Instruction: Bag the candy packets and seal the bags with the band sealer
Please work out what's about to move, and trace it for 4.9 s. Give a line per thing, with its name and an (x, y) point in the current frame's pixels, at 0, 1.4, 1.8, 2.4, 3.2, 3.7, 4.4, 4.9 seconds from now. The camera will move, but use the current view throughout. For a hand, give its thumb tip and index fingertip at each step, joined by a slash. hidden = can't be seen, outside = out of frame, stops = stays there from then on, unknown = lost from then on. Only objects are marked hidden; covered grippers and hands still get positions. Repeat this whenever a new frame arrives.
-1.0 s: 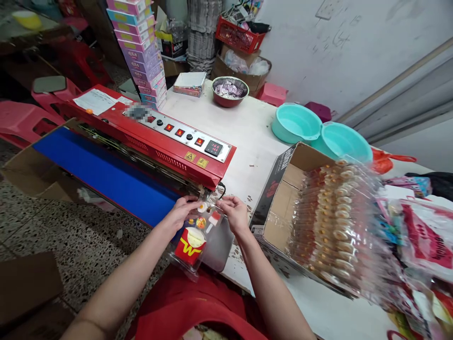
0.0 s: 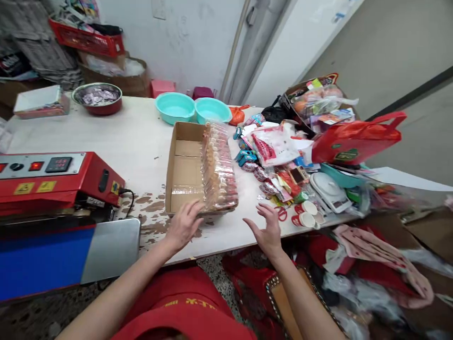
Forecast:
clear bag of fries-shaped candy: hidden (68, 257) (61, 255) outside outside outside hidden hidden
clear bag of fries-shaped candy: hidden hidden hidden hidden (169, 208) (109, 247) (18, 269) hidden
left hand: (200, 217)/(206, 205) (110, 208)/(111, 208) (90, 215)/(91, 216) (155, 196)/(153, 188) (160, 186)/(161, 176) (102, 206)/(100, 208) (13, 241)/(10, 246) (219, 211)/(225, 207)
right hand: (246, 217)/(254, 205) (119, 211)/(128, 208) (105, 208)/(119, 201) (195, 216)/(202, 206) (182, 184)/(188, 186) (111, 206)/(123, 203) (145, 210)/(150, 202) (239, 214)/(240, 209)

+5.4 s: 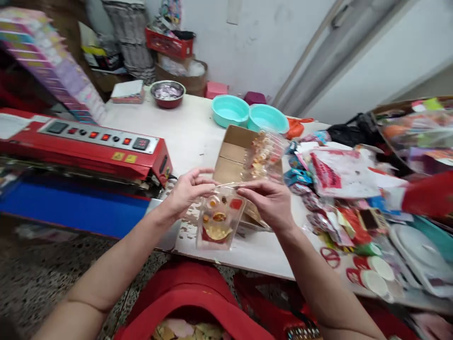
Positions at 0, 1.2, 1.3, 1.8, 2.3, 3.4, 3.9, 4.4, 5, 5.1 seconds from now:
clear bag of fries-shaped candy: hidden hidden hidden hidden (187, 214) (101, 210) hidden hidden hidden hidden
clear bag of fries-shaped candy: hidden hidden hidden hidden hidden hidden hidden hidden (186, 226) (162, 229)
left hand: (217, 187)/(216, 179) (161, 196)/(153, 180) (197, 212)/(199, 197) (266, 223)/(265, 219) (188, 181)/(185, 183) unknown
right hand: (238, 192)/(238, 190) (259, 229)/(269, 220) (273, 235)/(282, 227) (291, 236)/(293, 235) (203, 183)/(206, 183) (199, 207)/(204, 202) (279, 239)/(283, 230) (285, 233)/(291, 223) (202, 188)/(205, 186) (173, 192)/(179, 191)

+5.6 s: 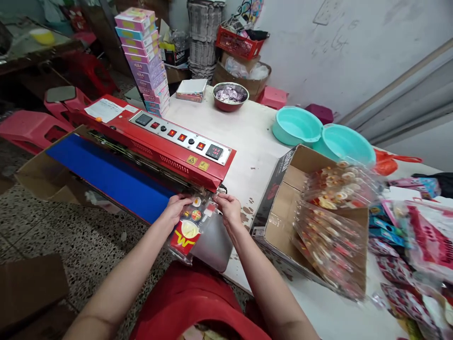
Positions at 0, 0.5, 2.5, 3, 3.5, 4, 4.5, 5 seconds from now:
row of clear candy bags: (333, 219) (333, 219) (332, 212) (319, 206) (307, 202) (309, 195) stops
clear bag of fries-shaped candy: hidden hidden hidden hidden (307, 233) (317, 233) (342, 230) (262, 239)
left hand: (199, 198)/(194, 196) (212, 209)/(213, 191) unknown
right hand: (215, 194)/(221, 195) (327, 286)/(356, 295) (332, 229)/(363, 229) (322, 230)/(354, 222) (325, 229)/(329, 218) (312, 226)/(339, 207) (375, 224)/(375, 228) (286, 214)/(285, 214)

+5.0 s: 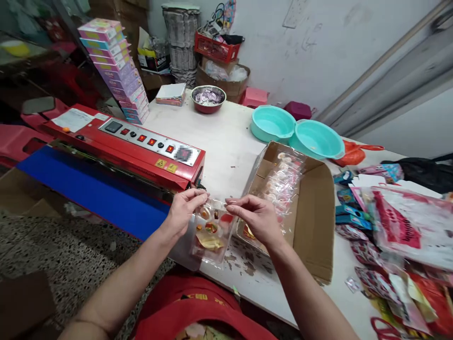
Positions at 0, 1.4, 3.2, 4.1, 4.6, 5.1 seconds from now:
clear bag of fries-shaped candy: (211, 232) (112, 203) hidden hidden hidden hidden
clear bag of fries-shaped candy: hidden (256, 222) (138, 211) (36, 182) (36, 182) hidden
clear bag of fries-shaped candy: hidden hidden (256, 223) (180, 266) (152, 249) (151, 225)
left hand: (210, 194)/(209, 194) (141, 190)/(130, 181) (140, 189)/(125, 184) (212, 213)/(202, 195) (188, 201)/(185, 200) (159, 198)/(155, 196)
right hand: (230, 206)/(233, 207) (273, 214)/(283, 203) (264, 211)/(283, 199) (230, 212)/(232, 213) (199, 210)/(206, 208) (196, 194)/(202, 192)

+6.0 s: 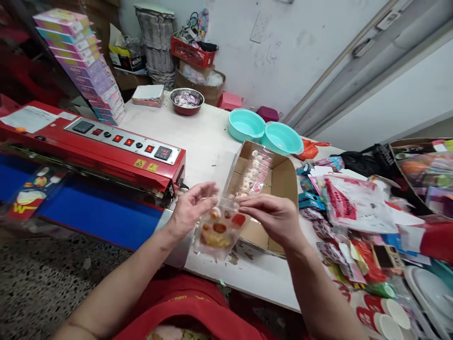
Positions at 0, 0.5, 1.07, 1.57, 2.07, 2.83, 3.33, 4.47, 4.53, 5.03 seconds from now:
clear bag of fries-shaped candy: (220, 228) (163, 242) (123, 213) (93, 192) (93, 192) hidden hidden hidden hidden hidden
clear bag of fries-shaped candy: hidden (235, 212) (239, 209) (251, 206) (225, 225) (137, 231) (115, 217) outside outside hidden
clear bag of fries-shaped candy: hidden hidden hidden hidden hidden (231, 198) hidden (187, 234) (177, 241) (146, 233)
left hand: (216, 201)/(214, 186) (169, 201)/(166, 201) (128, 193)/(110, 185) (223, 217)/(222, 207) (225, 205)/(220, 187) (158, 202)/(156, 201) (117, 194)/(103, 191) (189, 193)/(191, 196) (181, 195)/(183, 200) (152, 201)/(150, 201)
right hand: (243, 209)/(242, 208) (179, 205)/(186, 200) (235, 197)/(250, 185) (260, 206)/(264, 208) (247, 201)/(248, 202) (172, 201)/(179, 199) unknown

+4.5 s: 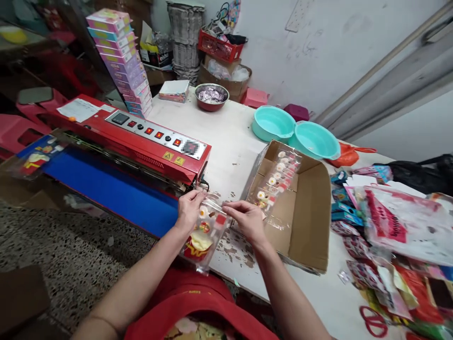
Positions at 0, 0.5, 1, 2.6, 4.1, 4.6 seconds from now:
clear bag of fries-shaped candy: (202, 236) (171, 224) (128, 198) hidden hidden hidden
clear bag of fries-shaped candy: hidden (251, 213) hidden (177, 230) (94, 159) (94, 159)
clear bag of fries-shaped candy: hidden hidden hidden (258, 192) (241, 210) (196, 229)
left hand: (207, 191)/(207, 196) (176, 193)/(174, 193) (148, 182)/(137, 178) (193, 195)/(189, 195) (243, 213)/(239, 200) (198, 197)/(199, 196)
right hand: (224, 207)/(225, 205) (192, 192)/(197, 192) unknown

